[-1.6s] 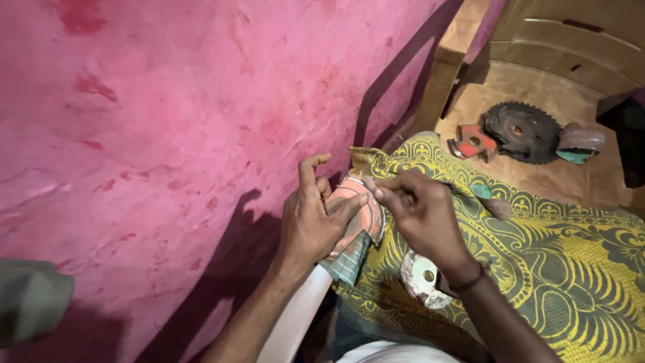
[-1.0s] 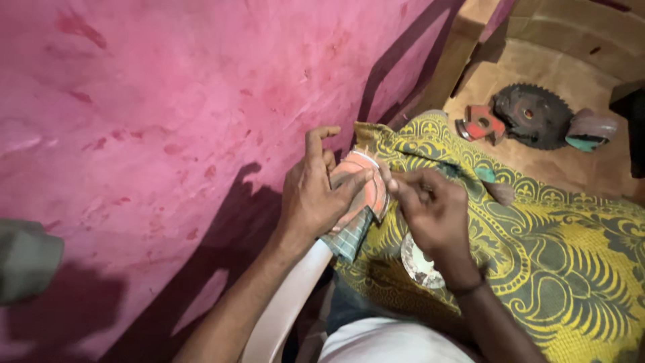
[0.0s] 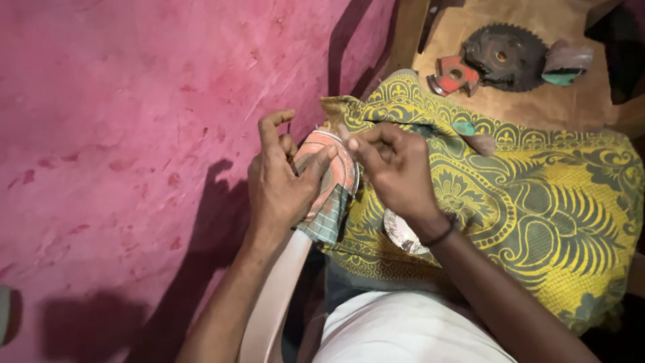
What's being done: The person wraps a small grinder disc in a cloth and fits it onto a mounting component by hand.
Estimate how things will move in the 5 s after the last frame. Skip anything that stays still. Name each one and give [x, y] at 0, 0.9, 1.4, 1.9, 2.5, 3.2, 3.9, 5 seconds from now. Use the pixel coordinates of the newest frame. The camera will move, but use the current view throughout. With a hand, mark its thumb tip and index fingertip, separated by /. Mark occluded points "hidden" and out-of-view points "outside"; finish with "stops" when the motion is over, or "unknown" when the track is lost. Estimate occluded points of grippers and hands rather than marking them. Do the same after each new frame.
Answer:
orange curved cutter blade: [330, 165] [330, 158] [331, 161] [337, 159] [312, 170] [329, 163] [314, 161] [315, 158]
small brown sharpening stone: [345, 134] [357, 157] [347, 137] [366, 149] [380, 171] [376, 171] [333, 187] [362, 172]
silver-backed grinder disc: [405, 232] [405, 232] [405, 232] [405, 232] [405, 232] [405, 232] [405, 232] [401, 214]
left hand: [330, 150]/[287, 114] [327, 142]/[288, 112] [329, 150]/[297, 125] [331, 144]/[313, 133] [295, 138]/[296, 135] [329, 147]/[308, 129] [324, 150]/[305, 125] [323, 145]/[304, 125]
right hand: [355, 144]/[355, 151] [357, 156]/[360, 160] [357, 152]/[359, 156] [374, 158]/[362, 149] [391, 162]/[376, 167] [380, 163]/[367, 160] [345, 187]/[334, 174] [396, 204]/[400, 191]

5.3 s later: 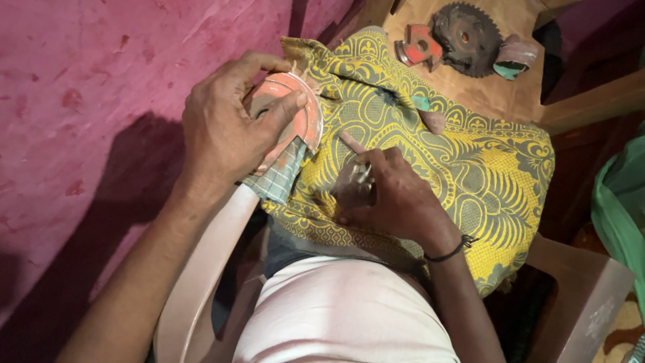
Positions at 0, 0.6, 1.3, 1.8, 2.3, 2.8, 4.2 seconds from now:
silver-backed grinder disc: [357, 186] [423, 152] [371, 156] [339, 164] [339, 166] [339, 172] [329, 160]
right hand: [347, 221]/[359, 158] [492, 135]/[392, 123] [346, 182]/[357, 124] [315, 198]/[319, 144] [311, 196]/[315, 141] [307, 197]/[314, 140] [308, 203]/[314, 144]

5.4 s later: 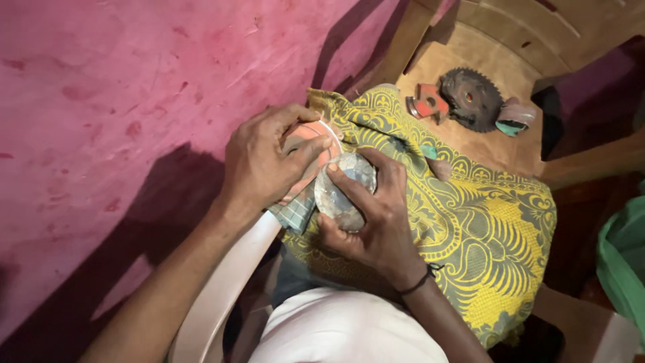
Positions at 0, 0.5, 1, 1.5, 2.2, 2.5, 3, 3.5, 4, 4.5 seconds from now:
silver-backed grinder disc: [346, 192] [353, 198] [347, 198] [345, 191] [342, 190] [346, 193] [353, 203] [345, 195] [397, 198] [387, 197]
right hand: [326, 228]/[336, 177] [324, 226]/[336, 176] [324, 230]/[335, 178] [324, 230]/[333, 178] [324, 229]/[334, 179] [324, 231]/[333, 179] [325, 227]/[336, 179] [324, 231]/[333, 180] [372, 212]/[390, 172] [364, 217]/[380, 174]

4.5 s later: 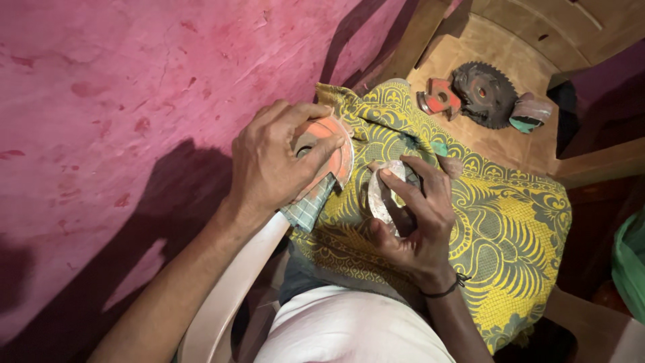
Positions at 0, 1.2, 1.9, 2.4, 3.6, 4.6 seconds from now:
silver-backed grinder disc: [393, 198] [359, 207] [355, 199] [433, 183] [357, 203] [351, 193]
left hand: [337, 141]/[324, 110] [333, 143]/[318, 114] [336, 143]/[321, 112] [338, 160]/[334, 128] [337, 134]/[324, 112] [336, 139]/[328, 122]
right hand: [369, 217]/[387, 173] [334, 229]/[341, 180] [333, 231]/[339, 181] [475, 183]/[424, 148] [343, 186]/[349, 163] [346, 177]/[350, 171]

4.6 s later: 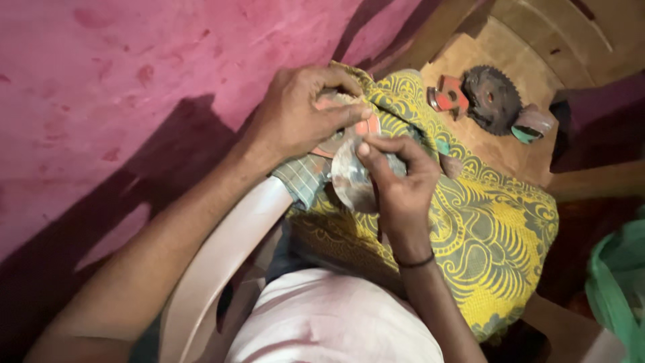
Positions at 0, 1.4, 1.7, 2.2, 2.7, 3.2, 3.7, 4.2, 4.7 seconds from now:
orange curved cutter blade: [346, 123] [349, 141] [351, 135] [349, 125] [351, 131] [352, 132] [350, 127] [357, 132] [354, 124]
silver-backed grinder disc: [366, 174] [387, 190] [375, 193] [364, 184] [365, 189] [364, 190] [365, 178] [367, 191] [368, 177]
right hand: [365, 157]/[369, 153] [395, 174]/[397, 152] [365, 170]/[374, 150] [360, 165]/[364, 145] [360, 159]/[365, 141] [362, 161]/[368, 144] [364, 163]/[369, 146] [365, 157]/[369, 143] [367, 158]/[371, 139]

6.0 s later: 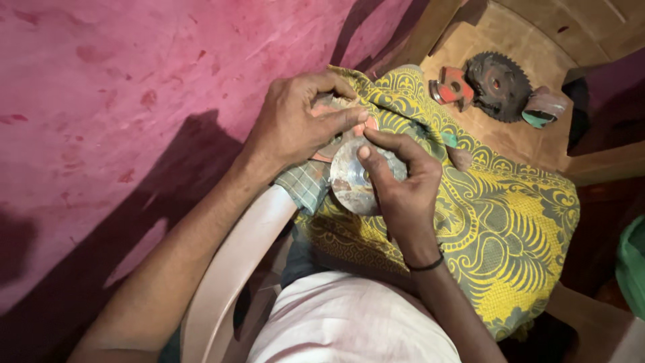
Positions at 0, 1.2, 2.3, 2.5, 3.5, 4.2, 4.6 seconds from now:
silver-backed grinder disc: [367, 176] [366, 175] [367, 190] [366, 175] [365, 190] [365, 194] [386, 190]
right hand: [364, 156]/[367, 139] [364, 159]/[367, 144] [364, 158]/[366, 143] [364, 156]/[367, 140] [363, 159]/[366, 142] [363, 163]/[365, 148] [388, 172]/[396, 151]

